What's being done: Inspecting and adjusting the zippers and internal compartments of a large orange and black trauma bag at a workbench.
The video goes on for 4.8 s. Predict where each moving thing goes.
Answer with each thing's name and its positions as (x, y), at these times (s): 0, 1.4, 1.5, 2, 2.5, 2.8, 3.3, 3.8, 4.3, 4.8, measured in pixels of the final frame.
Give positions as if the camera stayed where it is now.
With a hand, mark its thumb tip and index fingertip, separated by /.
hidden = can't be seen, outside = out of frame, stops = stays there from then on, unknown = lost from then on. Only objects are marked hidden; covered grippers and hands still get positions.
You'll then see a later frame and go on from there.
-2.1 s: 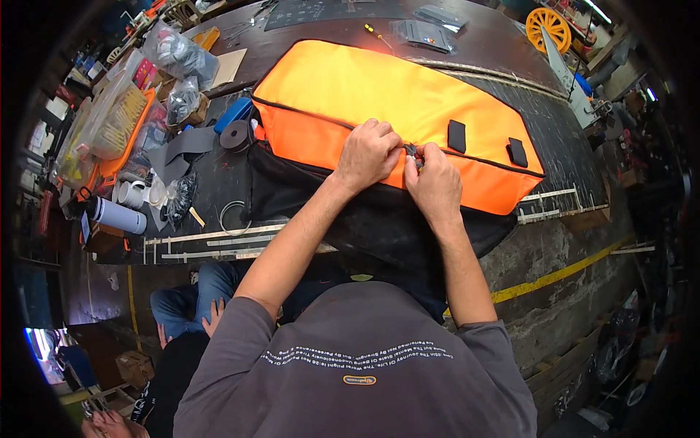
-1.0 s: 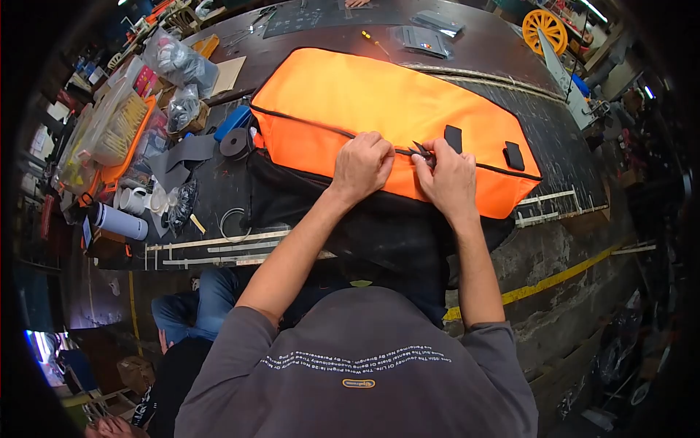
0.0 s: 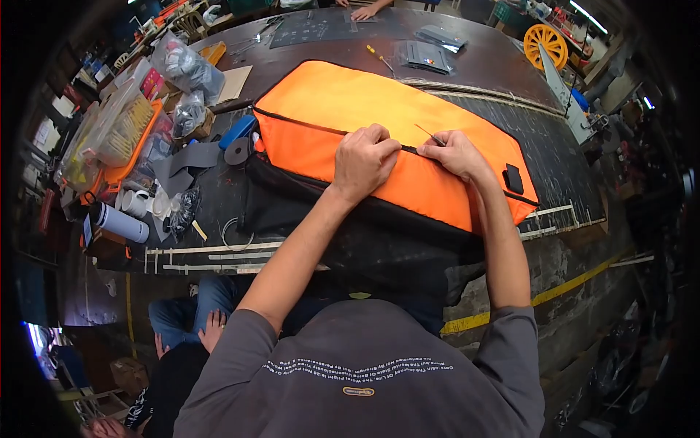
orange and black trauma bag: (388, 151) (388, 154) (387, 154) (377, 164) (377, 164) (375, 162) (388, 163) (399, 160) (412, 89) (414, 96)
small metal thread snips: (434, 138) (416, 149) (414, 150) (495, 176) (546, 199) (545, 196) hidden hidden hidden hidden
left hand: (392, 151)/(393, 144) (389, 160)/(386, 158) (381, 160)/(377, 159) (240, 126)/(239, 129) (269, 121)/(261, 123) (245, 114)/(246, 119) (251, 102)/(250, 111) (258, 89)/(277, 94) (236, 77)/(249, 58) (222, 60)/(253, 52)
right hand: (417, 149)/(423, 155) (413, 160)/(415, 153) (418, 155)/(420, 146) (554, 182)/(557, 194) (537, 185)/(539, 196) (536, 184)/(538, 196) (551, 193)/(547, 205) (537, 175)/(519, 178) (584, 128)/(566, 116) (587, 130)/(570, 115)

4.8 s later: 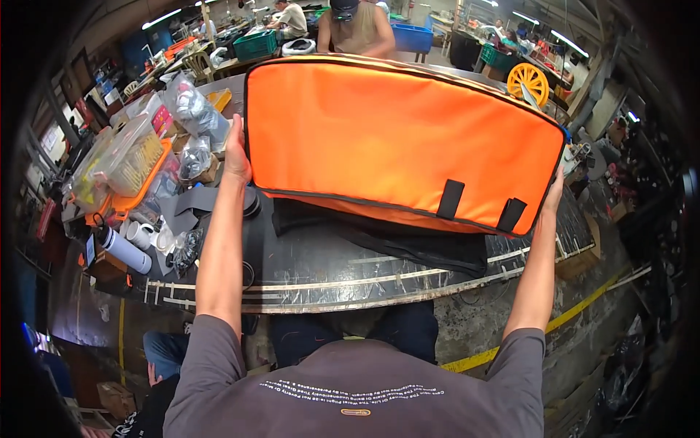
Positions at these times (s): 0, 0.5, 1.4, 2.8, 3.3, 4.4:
orange and black trauma bag: (394, 151) (388, 155) (392, 192) (393, 189) (386, 217) (371, 225)
left hand: (225, 114)/(252, 109) (204, 147)/(227, 134) (228, 174)/(247, 163) (237, 164)/(253, 151) (248, 225)/(259, 210) (280, 295)/(272, 286)
right hand: (560, 159)/(543, 149) (557, 184)/(544, 171) (548, 228)/(543, 217) (548, 221)/(547, 211) (540, 266)/(545, 255) (292, 289)/(297, 290)

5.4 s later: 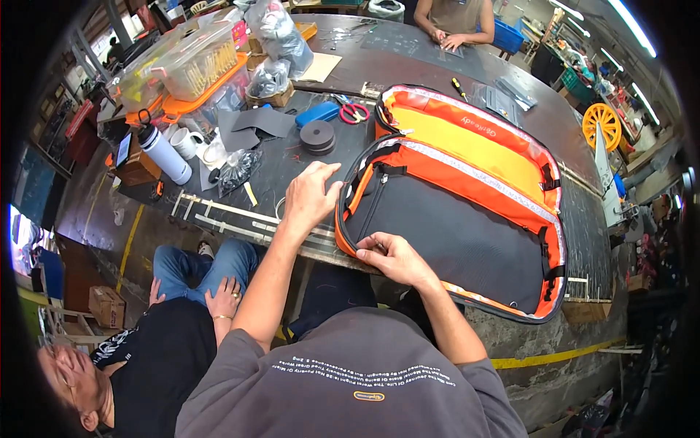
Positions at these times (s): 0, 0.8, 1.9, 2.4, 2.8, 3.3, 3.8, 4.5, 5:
small metal thread snips: hidden (385, 182) (356, 190) (353, 187) (353, 188) (353, 187) (362, 177) stops
left hand: (336, 180)/(336, 170) (342, 178)/(344, 184) (339, 195)/(337, 195) (339, 195)/(337, 194) (339, 195)/(338, 194) (339, 196)/(338, 194) (335, 192)/(334, 194) (347, 179)/(345, 172) (337, 175)/(336, 174)
right hand: (358, 251)/(361, 249) (381, 186)/(389, 181) (358, 197)/(362, 189) (356, 194)/(359, 185) (354, 194)/(357, 184) (355, 194)/(358, 184) (361, 183)/(364, 170) (353, 174)/(351, 180) (353, 173)/(353, 163)

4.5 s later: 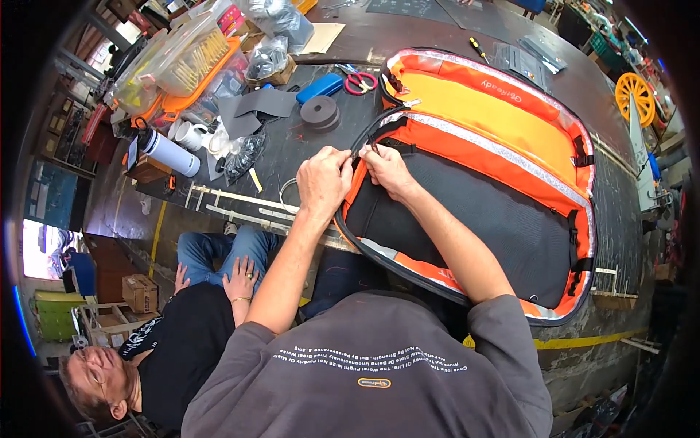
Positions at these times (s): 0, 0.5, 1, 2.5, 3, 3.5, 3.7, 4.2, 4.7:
small metal thread snips: (374, 149) (371, 150) hidden (371, 159) (369, 161) (465, 262) (468, 271) (409, 234) (400, 240)
left hand: (349, 160)/(347, 152) (342, 154)/(342, 153) (342, 152)/(344, 152) (348, 142)/(346, 143) (352, 145)/(350, 146) (355, 258)/(366, 236) (370, 228)/(373, 223) (369, 234)/(373, 231) (369, 233)/(368, 233)
right hand: (359, 152)/(358, 158) (358, 151)/(357, 141) (363, 146)/(362, 149) (364, 160)/(372, 153) (359, 161)/(366, 154) (444, 279)/(459, 256) (451, 268)/(464, 259) (398, 235)/(403, 228) (392, 218)/(393, 215)

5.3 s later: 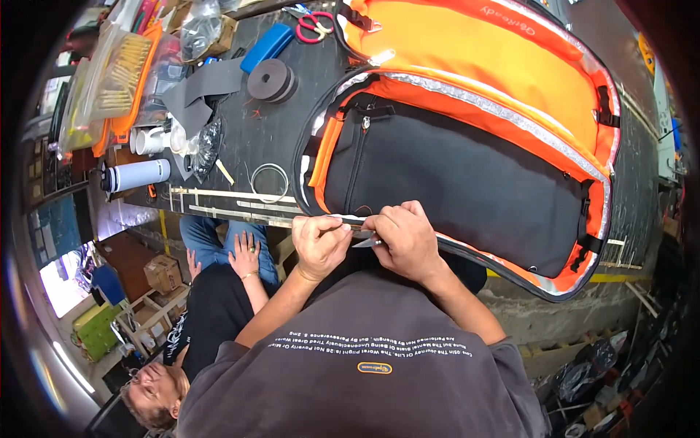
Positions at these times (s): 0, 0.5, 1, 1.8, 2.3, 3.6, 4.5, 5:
orange and black trauma bag: (465, 126) (462, 152) (479, 184) (468, 192) (470, 186) (469, 185) (495, 200) (503, 193)
small metal thread snips: (370, 241) (375, 245) (400, 276) (386, 263) (380, 259) (367, 251) (485, 275) (482, 272)
left hand: (347, 229)/(347, 231) (350, 238)/(349, 234) (359, 235)/(360, 230) (359, 236)/(358, 234) (359, 239)/(357, 238) (347, 233)/(345, 234) (451, 280)/(456, 278) (457, 272)/(463, 270)
right hand: (375, 236)/(371, 226) (372, 249)/(380, 232) (389, 275)/(402, 269) (379, 262)/(391, 259) (374, 259)/(386, 259) (360, 250)/(372, 247) (476, 263)/(473, 262) (473, 258)/(469, 260)

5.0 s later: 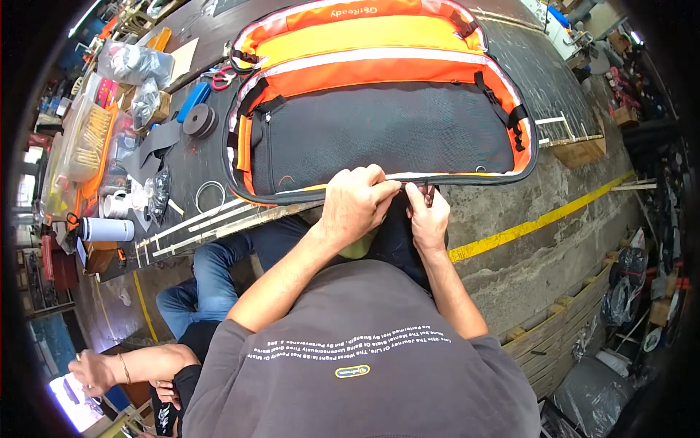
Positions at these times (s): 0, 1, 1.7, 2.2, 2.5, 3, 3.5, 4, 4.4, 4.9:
small metal thread snips: (427, 194) (430, 189) (425, 193) (427, 199) (435, 201) (428, 193) (421, 186) (428, 208) (437, 218) (422, 210)
left hand: (392, 194)/(395, 186) (397, 188)/(401, 179) (400, 192)/(401, 185) (398, 192)/(400, 184) (394, 189)/(390, 177) (394, 190)/(390, 163) (393, 190)/(390, 161) (400, 200)/(403, 188) (399, 187)/(396, 185) (399, 181)/(398, 185)
right hand: (408, 184)/(407, 190) (414, 181)/(411, 187) (412, 186)/(407, 194) (414, 192)/(406, 195) (420, 191)/(422, 183) (414, 171)/(413, 170) (408, 179)/(410, 174) (414, 202)/(412, 208) (418, 214)/(428, 200) (412, 204)/(420, 201)

